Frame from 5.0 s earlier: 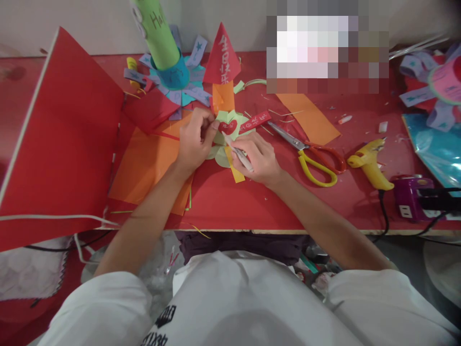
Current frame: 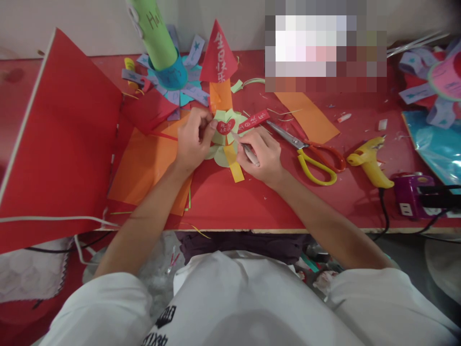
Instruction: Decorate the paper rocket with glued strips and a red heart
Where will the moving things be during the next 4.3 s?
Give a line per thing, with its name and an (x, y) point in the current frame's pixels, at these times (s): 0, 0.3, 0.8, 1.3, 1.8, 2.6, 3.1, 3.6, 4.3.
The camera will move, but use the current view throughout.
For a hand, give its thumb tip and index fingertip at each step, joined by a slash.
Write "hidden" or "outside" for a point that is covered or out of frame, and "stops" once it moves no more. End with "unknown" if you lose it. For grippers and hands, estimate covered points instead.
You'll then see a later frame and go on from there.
paper rocket with red cone and heart: hidden (224, 115) (223, 115) (221, 116) (222, 117) (222, 116) (222, 115) (225, 118) (232, 118)
white marker pen: (247, 151) (256, 153) (259, 139) (256, 139) (263, 134) (277, 120) hidden hidden hidden
right hand: (242, 150)/(243, 143) (248, 149)/(249, 141) (264, 142)/(250, 134) (282, 136)/(262, 121) (276, 132)/(261, 124) (279, 133)/(275, 109) (294, 122)/(282, 110) (299, 122)/(284, 106) (269, 132)/(266, 118)

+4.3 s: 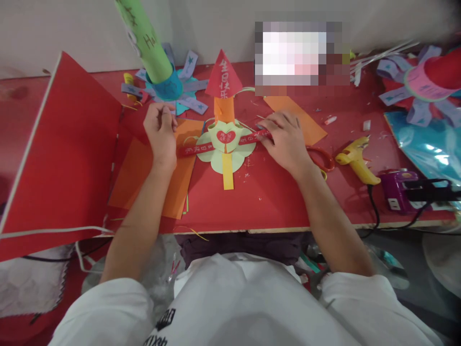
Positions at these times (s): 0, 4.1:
left hand: (164, 107)/(171, 110) (221, 136)/(219, 122)
right hand: (260, 137)/(257, 124) (244, 141)/(246, 126)

